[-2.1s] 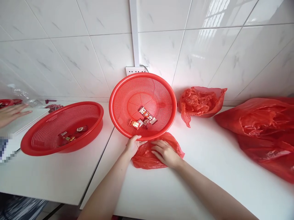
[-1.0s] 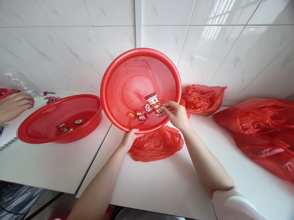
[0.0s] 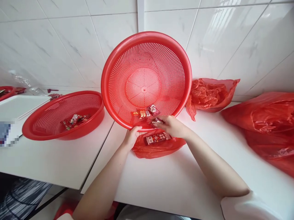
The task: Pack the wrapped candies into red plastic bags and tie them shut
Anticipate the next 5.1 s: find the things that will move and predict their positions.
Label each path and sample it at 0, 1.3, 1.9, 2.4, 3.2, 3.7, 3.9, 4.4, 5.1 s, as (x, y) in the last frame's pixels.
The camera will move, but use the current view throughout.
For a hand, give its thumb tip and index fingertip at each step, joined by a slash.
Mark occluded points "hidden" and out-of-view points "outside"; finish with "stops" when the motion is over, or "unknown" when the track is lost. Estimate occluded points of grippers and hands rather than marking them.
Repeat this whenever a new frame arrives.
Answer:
red plastic colander basket: (146, 82) (165, 84) (138, 80) (154, 83) (151, 87) (136, 81) (137, 81) (155, 85) (133, 81)
dark red and white candy: (153, 111) (164, 114) (158, 132) (160, 141) stops
red and gold wrapped candy: (143, 114) (143, 114) (143, 114) (143, 114) (159, 116) (159, 131) (160, 131) hidden hidden
small red and white candy: hidden (150, 115) (150, 115) (150, 115) (150, 115) (150, 115) (150, 115) (161, 121) (158, 132)
left hand: (142, 126)/(146, 122) (149, 131)/(150, 126) (140, 124)/(143, 119) (147, 128)/(149, 120) (145, 127)/(147, 124) (137, 123)/(138, 116) (138, 123)/(138, 116) (147, 128)/(150, 123) (137, 123)/(139, 119)
right hand: (156, 125)/(150, 123) (164, 117)/(162, 108) (162, 134)/(159, 134) (156, 123)/(152, 118) (157, 116)/(153, 116) (160, 131)/(152, 130) (165, 131)/(156, 128) (157, 123)/(157, 121) (155, 132)/(157, 135)

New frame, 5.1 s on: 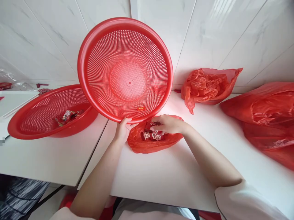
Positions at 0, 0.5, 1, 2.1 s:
red plastic colander basket: (126, 72) (133, 73) (152, 76) (147, 77)
tiny red and orange candy: (141, 108) (141, 108) (151, 115) (151, 110)
left hand: (132, 119)/(134, 115) (136, 120)/(138, 114) (141, 124)/(144, 117) (140, 123)/(144, 116)
right hand: (152, 127)/(153, 131) (153, 114)/(150, 115) (154, 116)/(149, 113) (152, 111)/(151, 110)

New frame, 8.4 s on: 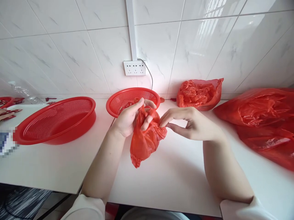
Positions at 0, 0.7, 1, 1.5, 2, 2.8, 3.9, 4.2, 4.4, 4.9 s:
red plastic bag: (146, 137) (157, 130) (154, 124) (162, 126) (161, 139) (240, 129) (244, 135) stops
left hand: (145, 98)/(157, 109) (143, 102)/(153, 93) (137, 101)/(139, 107) (136, 114)/(133, 126) (145, 125)/(145, 121) (141, 122)/(140, 115) (140, 123)/(140, 124) (140, 124)/(140, 125) (140, 124)/(140, 125) (143, 123)/(143, 117)
right hand: (168, 125)/(161, 128) (170, 101)/(171, 97) (176, 99)/(181, 100) (197, 98)/(196, 97) (159, 129)/(162, 119) (251, 111)/(250, 110) (213, 88)/(211, 79) (199, 106)/(202, 101) (211, 93)/(207, 93) unknown

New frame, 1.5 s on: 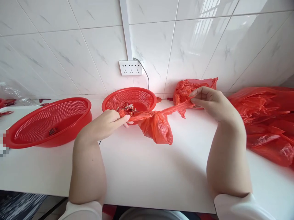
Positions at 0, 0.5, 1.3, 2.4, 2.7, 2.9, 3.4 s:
red plastic bag: (156, 127) (156, 139) (233, 127) (236, 134) stops
red bag stuffed with spare bags: (193, 92) (193, 92) (193, 92) (193, 99) (195, 99) (195, 99) hidden
left hand: (131, 116)/(129, 128) (140, 126)/(140, 122) (136, 123)/(136, 116) (135, 125)/(136, 125) (135, 125)/(135, 126) (136, 125)/(136, 126) (139, 124)/(139, 118)
right hand: (191, 99)/(190, 97) (155, 129)/(158, 119) (243, 110)/(242, 109) (207, 88)/(204, 79) (194, 106)/(196, 101) (206, 93)/(201, 93) unknown

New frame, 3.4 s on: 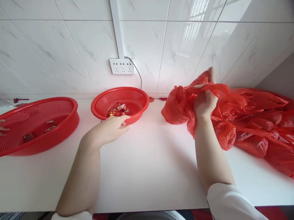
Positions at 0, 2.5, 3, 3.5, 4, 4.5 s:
red plastic bag: hidden (153, 128) (149, 130) (147, 134) (146, 137) (138, 147)

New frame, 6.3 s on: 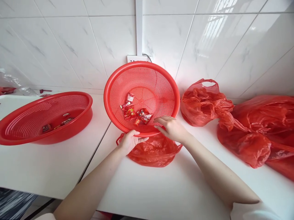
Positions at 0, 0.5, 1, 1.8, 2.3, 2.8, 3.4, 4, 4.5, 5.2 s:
red plastic colander basket: (142, 99) (159, 96) (151, 98) (147, 95) (137, 89) (133, 87) (154, 97) (150, 94) (152, 95) (160, 99)
red cartoon-printed snack packet: (144, 116) (155, 124) (169, 107) (163, 110) (163, 117) (159, 146) stops
red snack packet with yellow label: (130, 113) (130, 113) (130, 113) (130, 113) (130, 113) (130, 113) (159, 119) (163, 114) (161, 117) (169, 112)
left hand: (140, 132)/(143, 132) (149, 140)/(154, 136) (145, 136)/(149, 133) (143, 134)/(147, 131) (138, 130)/(142, 126) (137, 129)/(138, 130) (147, 137)/(152, 132) (145, 136)/(149, 132) (146, 136)/(149, 133) (149, 139)/(154, 135)
right hand: (157, 126)/(154, 123) (160, 126)/(160, 120) (169, 108)/(165, 109) (163, 117)/(160, 112) (162, 123)/(159, 118) (163, 135)/(160, 138) (161, 118)/(159, 115) (163, 117)/(161, 115) (162, 120)/(159, 117) (171, 112)/(170, 106)

